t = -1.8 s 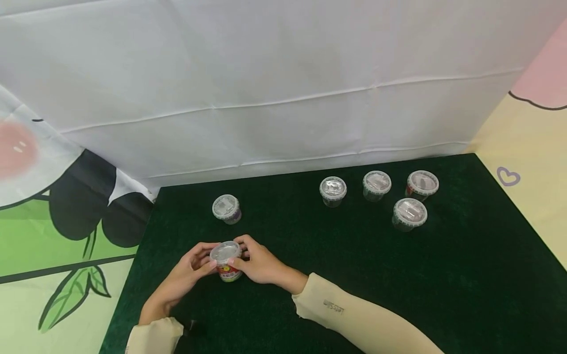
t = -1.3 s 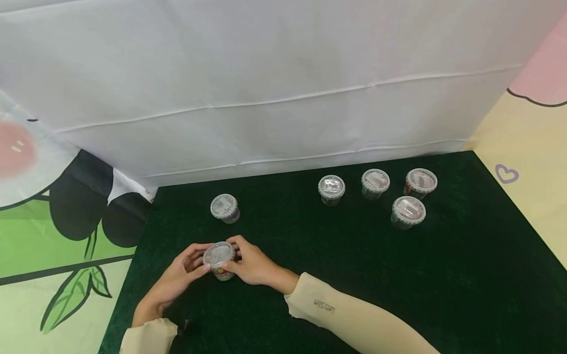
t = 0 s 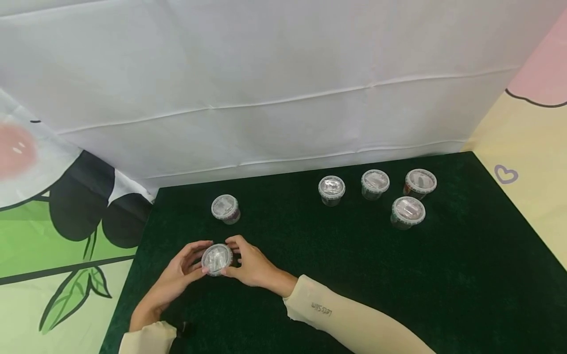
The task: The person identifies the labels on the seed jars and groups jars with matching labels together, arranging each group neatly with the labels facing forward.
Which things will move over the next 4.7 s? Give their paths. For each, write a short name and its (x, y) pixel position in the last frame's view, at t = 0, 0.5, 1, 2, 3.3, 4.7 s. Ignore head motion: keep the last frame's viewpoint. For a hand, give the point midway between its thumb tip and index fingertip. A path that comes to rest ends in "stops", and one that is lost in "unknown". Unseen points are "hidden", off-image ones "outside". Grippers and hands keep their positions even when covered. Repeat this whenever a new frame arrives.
left hand: (203, 252) (201, 242) (237, 245) (282, 234) (306, 206) (313, 189)
right hand: (218, 254) (243, 238) (272, 233) (310, 224) (336, 203) (328, 189)

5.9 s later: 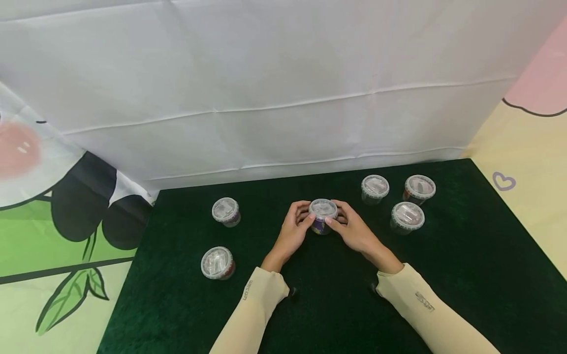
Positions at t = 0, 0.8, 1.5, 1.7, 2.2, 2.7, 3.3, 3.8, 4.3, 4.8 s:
seed jar with purple label: (322, 216) (320, 229) (318, 232) (319, 234) (320, 235) (316, 233) (320, 234) stops
left hand: (304, 207) (305, 218) (302, 220) (304, 222) (303, 220) (302, 220) (301, 221) (304, 223) (303, 221) (300, 220)
right hand: (322, 209) (319, 219) (318, 222) (319, 222) (319, 220) stops

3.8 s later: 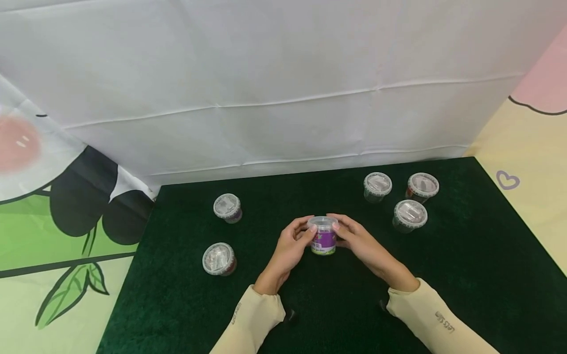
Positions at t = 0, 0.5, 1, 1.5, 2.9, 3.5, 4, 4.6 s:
seed jar with purple label: (322, 235) (321, 232) (323, 232) (322, 235) (292, 227) (276, 221) (267, 216) (258, 210)
left hand: (306, 220) (305, 219) (302, 217) (305, 219) (275, 218) (260, 214) (251, 210) (243, 207)
right hand: (323, 218) (321, 218) (324, 217) (323, 218) (290, 214) (274, 209) (265, 206) (255, 204)

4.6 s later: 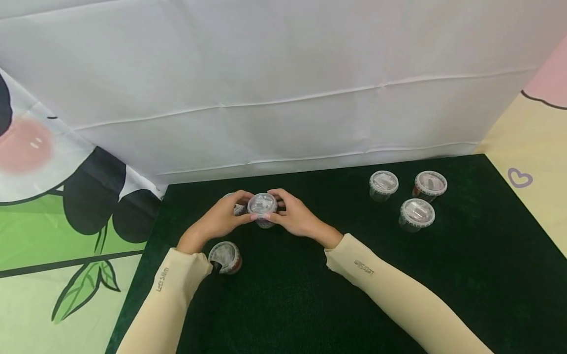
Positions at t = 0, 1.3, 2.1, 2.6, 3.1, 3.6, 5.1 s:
left hand: (248, 206) (242, 204) (243, 203) (244, 204) (248, 202) (269, 211) (319, 233)
right hand: (260, 203) (253, 201) (254, 201) (255, 201) (263, 199) (283, 202) (331, 224)

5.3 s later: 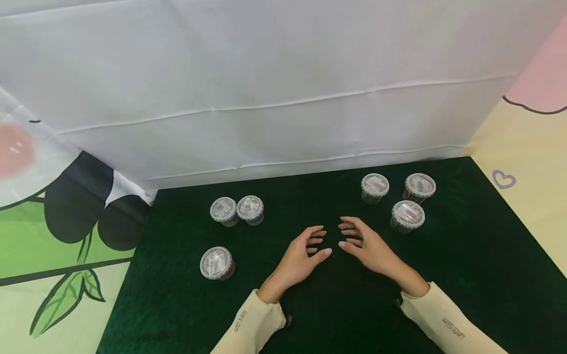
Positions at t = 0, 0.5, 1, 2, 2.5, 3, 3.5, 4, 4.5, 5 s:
seed jar with teal label: (407, 217) (407, 217) (407, 217) (407, 217) (407, 217) (407, 217) (407, 218) (400, 221) (384, 225) (370, 233)
left hand: (318, 236) (329, 233) (345, 235) (365, 230) (375, 225) (384, 223) (390, 225) (384, 226) (368, 225) (351, 227)
right hand: (332, 229) (350, 234) (365, 239) (404, 238) (416, 226) (410, 221) (405, 218) (398, 218) (383, 219) (369, 225)

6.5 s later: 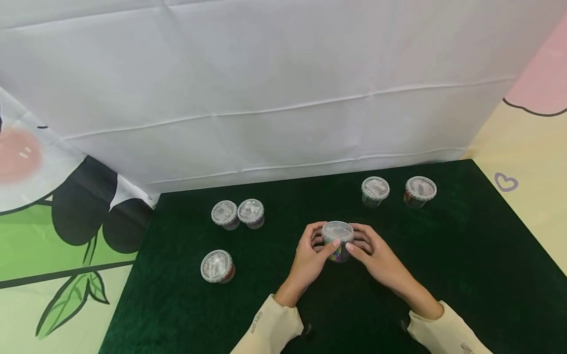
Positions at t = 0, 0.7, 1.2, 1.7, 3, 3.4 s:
seed jar with teal label: (338, 241) (331, 243) (328, 247) (325, 245) (325, 246) (328, 249)
left hand: (324, 230) (315, 231) (312, 231) stops
right hand: (339, 233) (331, 231) stops

